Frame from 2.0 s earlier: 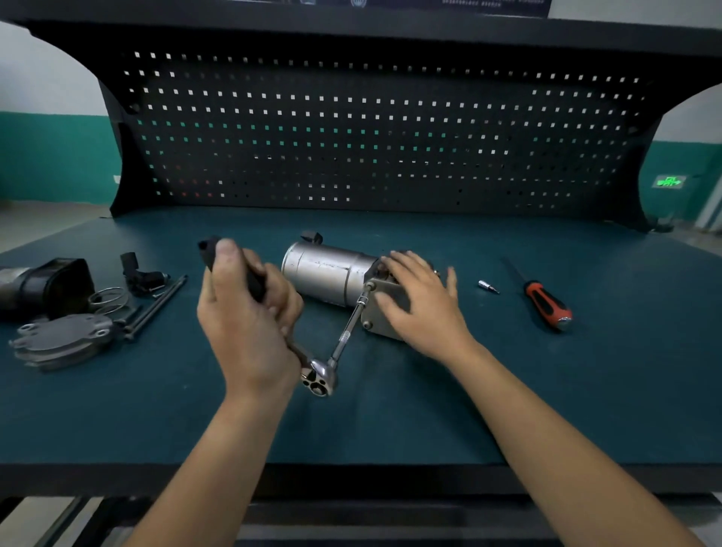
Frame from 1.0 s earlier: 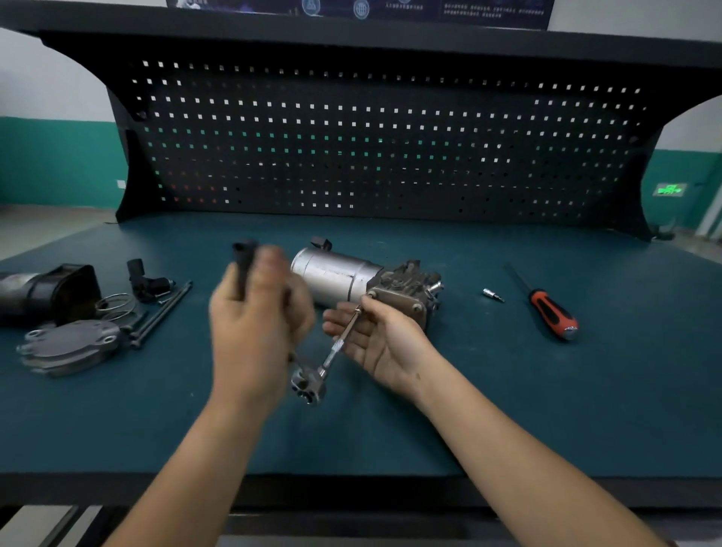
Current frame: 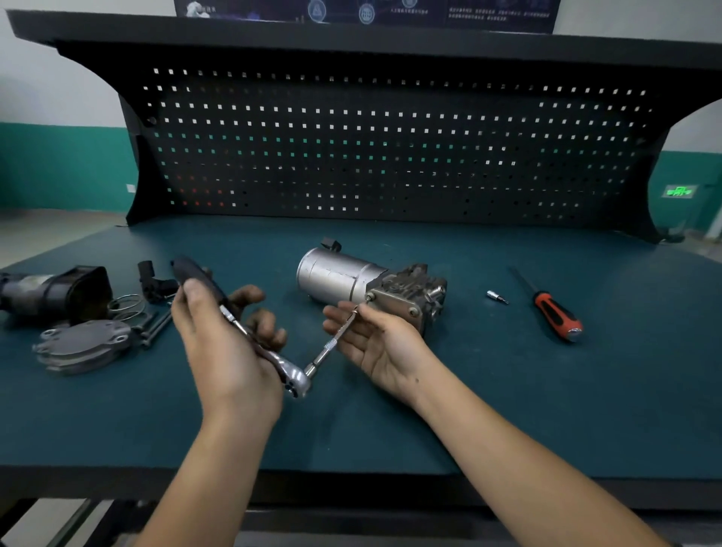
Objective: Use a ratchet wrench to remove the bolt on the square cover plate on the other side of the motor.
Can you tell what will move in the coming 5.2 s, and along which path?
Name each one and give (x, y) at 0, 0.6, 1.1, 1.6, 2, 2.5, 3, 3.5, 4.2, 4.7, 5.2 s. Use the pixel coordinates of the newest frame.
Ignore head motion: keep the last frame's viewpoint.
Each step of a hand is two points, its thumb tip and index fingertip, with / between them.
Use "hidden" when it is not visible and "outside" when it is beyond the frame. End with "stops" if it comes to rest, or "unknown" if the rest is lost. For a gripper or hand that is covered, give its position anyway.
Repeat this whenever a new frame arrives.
ratchet wrench with black handle and extension: (282, 368) (308, 386) (298, 385) (351, 372) (310, 385) (319, 375) (337, 339) (289, 358) (297, 369) (343, 368) (301, 384)
left hand: (189, 275)/(212, 275) (239, 286)/(247, 260) (415, 435)/(431, 406) (353, 356)/(388, 336) (242, 267)/(269, 272) (426, 448)/(431, 409) (375, 336)/(386, 328) (190, 260)/(224, 282) (205, 272)/(234, 272) (369, 371)/(391, 341) (410, 462)/(441, 432)
right hand: (353, 305)/(337, 304) (358, 303)/(341, 306) (353, 303)/(345, 309) (353, 303)/(343, 310) (358, 304)/(336, 308) (362, 303)/(353, 311) (362, 302)/(349, 307) (358, 304)/(348, 303) (359, 305)/(341, 303) (357, 304)/(345, 307) (355, 307)/(347, 307)

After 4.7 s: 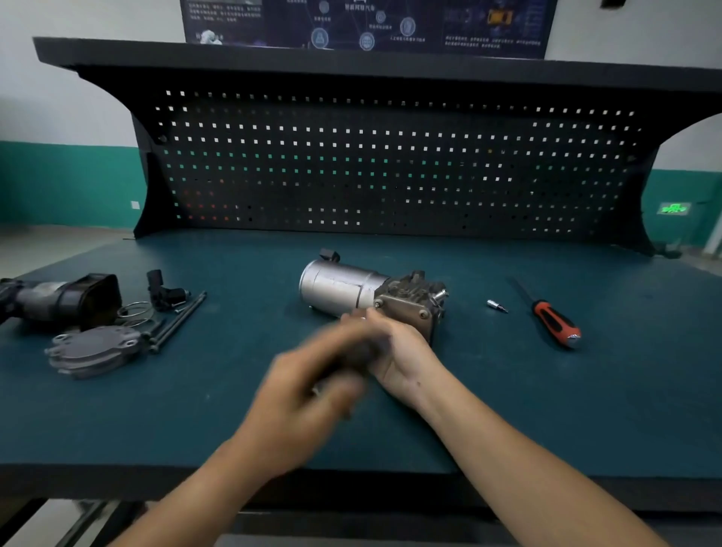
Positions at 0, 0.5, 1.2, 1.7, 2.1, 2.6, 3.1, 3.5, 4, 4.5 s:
ratchet wrench with black handle and extension: (352, 358) (309, 381) (354, 352) (288, 353) (321, 371) (325, 351) (331, 366) (397, 388) (322, 362) (354, 365)
left hand: (376, 361)/(397, 331) (415, 455)/(444, 426) (372, 363)/(369, 350) (215, 235)/(257, 270) (368, 401)/(354, 397) (333, 341)/(328, 367) (435, 450)/(390, 421) (432, 406)/(395, 380) (261, 235)/(300, 281) (460, 429)/(430, 405)
right hand: (360, 309)/(349, 312) (359, 312)/(351, 311) (360, 310)/(350, 310) (360, 311)/(347, 309) (355, 316)/(352, 318) (359, 313)/(353, 315) (367, 311)/(353, 310) (364, 308)/(352, 310) (375, 303)/(363, 308) (375, 305)/(363, 309)

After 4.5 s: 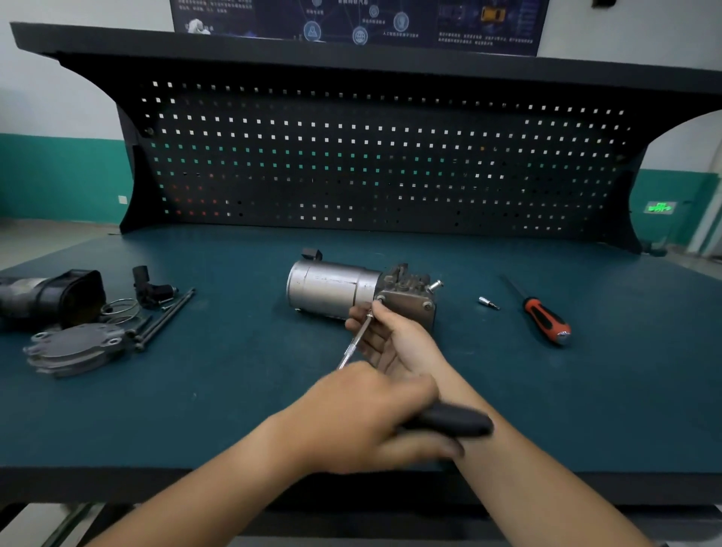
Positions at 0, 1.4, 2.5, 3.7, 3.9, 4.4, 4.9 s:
ratchet wrench with black handle and extension: (344, 363) (265, 363) (272, 363) (272, 353) (316, 339) (260, 342) (272, 363)
left hand: (451, 428)/(422, 404) (228, 244)/(255, 290) (206, 227)/(253, 279) (203, 227)/(247, 271) (386, 415)/(360, 384) (184, 241)/(226, 272) (240, 241)/(268, 279)
right hand: (366, 303)/(354, 306) (343, 308)/(335, 309) stops

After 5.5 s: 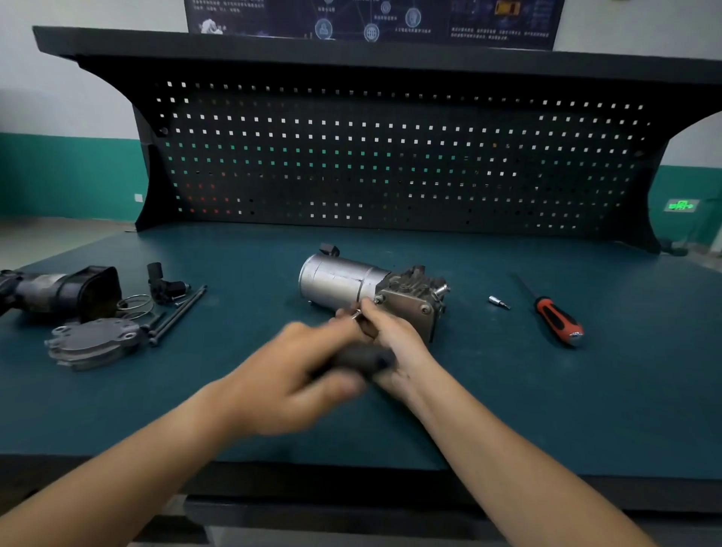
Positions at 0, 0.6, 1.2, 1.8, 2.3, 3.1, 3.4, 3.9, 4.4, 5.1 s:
ratchet wrench with black handle and extension: (347, 360) (311, 347) (277, 337) (290, 353) (332, 341) (279, 352) (297, 370) (268, 375) stops
small silver bolt: (379, 299) (379, 299) (379, 299) (379, 299) (379, 299) (358, 310) (350, 314) (296, 312) (239, 309) (86, 363)
left hand: (380, 360)/(373, 363) (303, 277)/(316, 315) (197, 239)/(238, 267) (226, 232)/(269, 272) (397, 400)/(378, 382) (269, 296)/(288, 324) (312, 390)/(302, 377) (308, 336)/(311, 311) (237, 308)/(245, 307) (82, 357)/(81, 364)
right hand: (357, 298)/(347, 305) (353, 304)/(346, 308) (359, 302)/(352, 304) (360, 306)/(349, 304) (358, 298)/(355, 308) (361, 301)/(356, 304) (344, 317)/(339, 308) (311, 348)/(302, 349) (300, 350)/(293, 342) (299, 358)/(292, 351)

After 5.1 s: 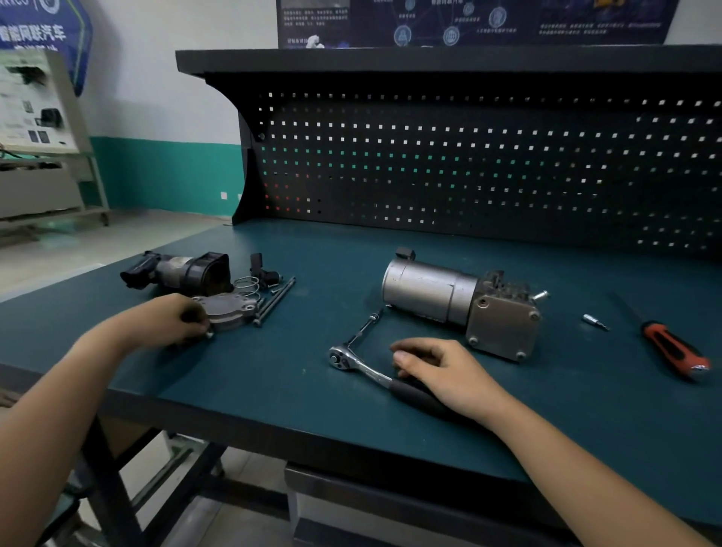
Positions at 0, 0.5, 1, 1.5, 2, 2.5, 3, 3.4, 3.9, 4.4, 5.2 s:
ratchet wrench with black handle and extension: (359, 365) (359, 365) (359, 366) (362, 325) (480, 336) (472, 378) (478, 410) (486, 411) (491, 415) (503, 407) (452, 421)
small silver bolt: (210, 334) (199, 329) (189, 324) (192, 327) stops
left hand: (203, 329)/(202, 335) (176, 324)/(175, 332) (188, 330)/(192, 326) (242, 329)/(257, 326) (517, 355)/(525, 306) (489, 371)/(476, 326) (415, 307)/(437, 337) (427, 300)/(445, 354) (447, 304)/(461, 364) (404, 281)/(432, 339) (361, 275)/(383, 342)
right hand: (388, 353)/(382, 345) (389, 355)/(381, 349) (368, 395)/(373, 376) (386, 361)/(388, 359) (442, 365)/(417, 384) (541, 323)/(531, 343) (523, 333)/(516, 358) (519, 334)/(518, 361) (521, 333)/(508, 340) (544, 325)/(534, 284) (495, 329)/(491, 302)

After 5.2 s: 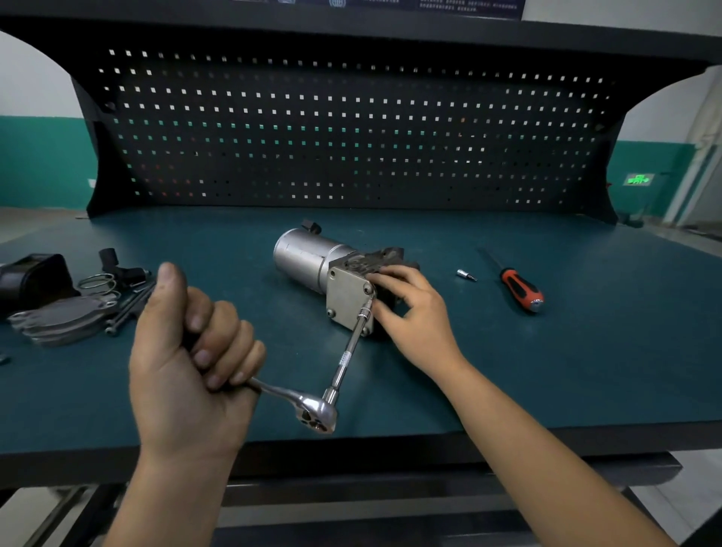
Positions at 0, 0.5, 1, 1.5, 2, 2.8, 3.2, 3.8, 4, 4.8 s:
ratchet wrench with black handle and extension: (297, 400) (309, 387) (317, 384) (326, 382) (329, 381) (332, 388) (312, 332) (356, 292) (380, 308) (214, 348)
silver motor with square cover plate: (337, 272) (338, 271) (339, 270) (340, 269) (340, 269) (340, 269) (340, 269) (330, 252) (340, 263) (331, 272)
left hand: (163, 261)/(195, 335) (186, 254)/(218, 327) (205, 264)/(234, 332) (227, 280)/(252, 341) (251, 286)/(263, 352) (258, 266)/(263, 347) (237, 159)/(256, 223) (410, 260)/(389, 312) (432, 281)/(404, 329) (144, 231)/(206, 282)
right hand: (370, 296)/(365, 271) (379, 292)/(373, 269) (387, 287)/(379, 268) (391, 288)/(381, 268) (390, 287)/(383, 268) (391, 288)/(381, 267) (390, 290)/(381, 269) (388, 294)/(390, 257) (393, 292)/(395, 259) (345, 319)/(345, 255)

